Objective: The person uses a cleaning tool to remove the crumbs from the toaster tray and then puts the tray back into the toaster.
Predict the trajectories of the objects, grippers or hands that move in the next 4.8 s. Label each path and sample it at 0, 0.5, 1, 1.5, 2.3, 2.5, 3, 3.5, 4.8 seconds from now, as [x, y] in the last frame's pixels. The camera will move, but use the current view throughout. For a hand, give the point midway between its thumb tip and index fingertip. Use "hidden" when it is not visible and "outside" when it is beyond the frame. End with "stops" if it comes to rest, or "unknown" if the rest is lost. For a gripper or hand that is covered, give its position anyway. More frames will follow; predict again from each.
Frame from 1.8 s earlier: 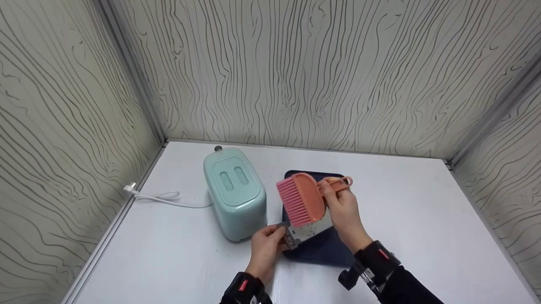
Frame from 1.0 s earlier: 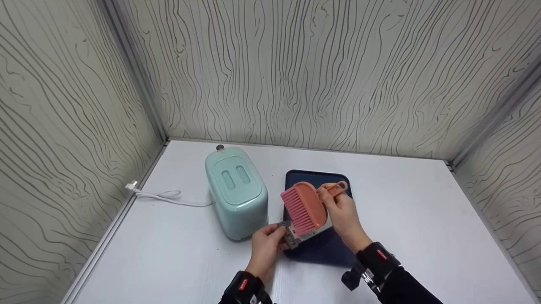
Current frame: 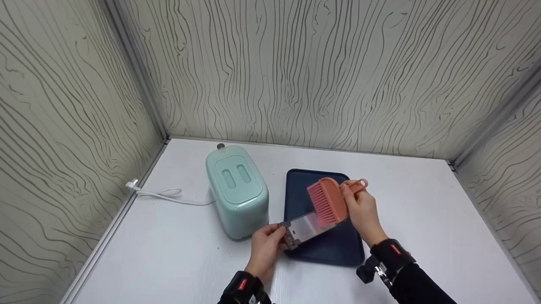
orange brush with pink bristles: [332, 200] [342, 197] [345, 196] [351, 193] [330, 187] [321, 191] [309, 206] [310, 215] [337, 207]
metal toaster crumb tray: [307, 227] [308, 226] [308, 225] [308, 225] [308, 225] [307, 225] [292, 237] [288, 238] [303, 223]
right hand: [349, 192] [358, 191] [362, 190] [368, 188] [349, 182] [340, 185] [327, 196] [326, 201] [353, 198]

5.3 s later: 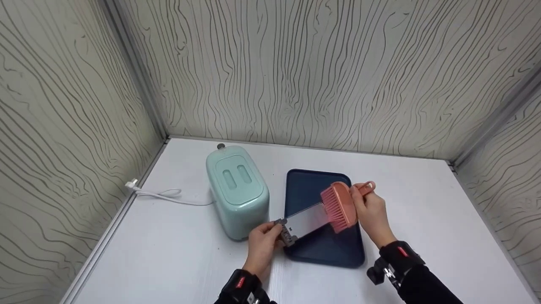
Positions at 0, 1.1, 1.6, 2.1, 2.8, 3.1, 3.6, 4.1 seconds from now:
orange brush with pink bristles: [343, 204] [356, 204] [354, 192] [327, 189] [314, 197] [312, 198] [320, 195] [335, 192]
right hand: [359, 197] [372, 197] [371, 187] [346, 184] [330, 191] [330, 193] [338, 191] [352, 189]

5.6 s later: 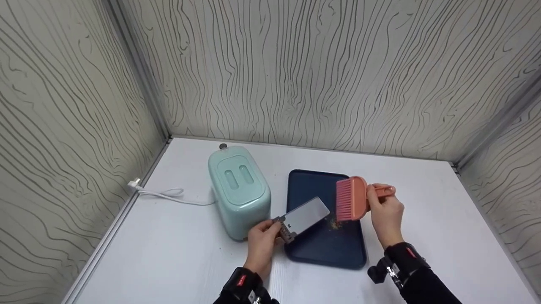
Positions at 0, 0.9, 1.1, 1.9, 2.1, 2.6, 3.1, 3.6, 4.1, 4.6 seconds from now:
orange brush with pink bristles: [357, 198] [310, 199] [305, 202] [324, 201] [331, 199] [344, 196] [350, 194] [355, 195] [357, 189] [334, 191]
metal toaster crumb tray: [303, 218] [305, 230] [300, 234] [301, 227] [304, 226] stops
right hand: [375, 195] [330, 193] [324, 197] [341, 197] [349, 195] [362, 193] [367, 192] [372, 193] [376, 186] [355, 186]

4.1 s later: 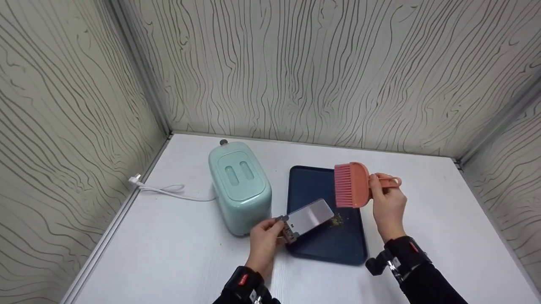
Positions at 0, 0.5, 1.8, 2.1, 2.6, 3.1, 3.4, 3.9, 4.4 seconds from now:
orange brush with pink bristles: [358, 185] [336, 187] [319, 212] [327, 209] [340, 205] [346, 204] [348, 202] [355, 197] [343, 192]
metal toaster crumb tray: [307, 219] [307, 221] [292, 229] [297, 225] [304, 222] stops
right hand: [378, 183] [357, 182] [336, 200] [343, 198] [357, 197] [363, 197] [365, 195] [375, 191] [364, 190]

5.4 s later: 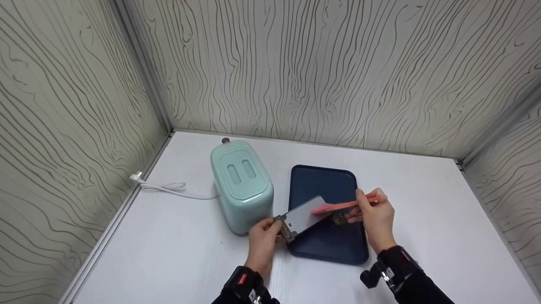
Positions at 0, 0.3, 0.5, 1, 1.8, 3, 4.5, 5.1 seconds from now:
orange brush with pink bristles: [340, 205] [345, 208] [346, 210] [350, 209] [363, 200] [315, 195] [351, 187] [358, 187]
metal toaster crumb tray: [303, 217] [302, 215] [302, 217] [303, 214] [306, 214] [313, 226] [311, 218] [310, 218]
left hand: [288, 228] [287, 227] [287, 227] [287, 226] [291, 225] [301, 227] [294, 226] [293, 226]
right hand: [367, 203] [370, 204] [370, 205] [373, 206] [384, 197] [333, 189] [368, 184] [376, 184]

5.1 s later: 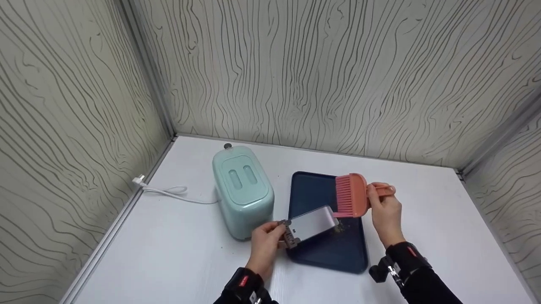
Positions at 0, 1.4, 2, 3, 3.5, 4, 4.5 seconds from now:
orange brush with pink bristles: [358, 195] [349, 188] [329, 194] [312, 207] [320, 207] [334, 204] [346, 201]
metal toaster crumb tray: [309, 225] [308, 224] [309, 228] [303, 239] [298, 236] [305, 229] [308, 227]
right hand: [375, 192] [369, 187] [350, 190] [331, 200] [340, 201] [352, 198] [364, 197]

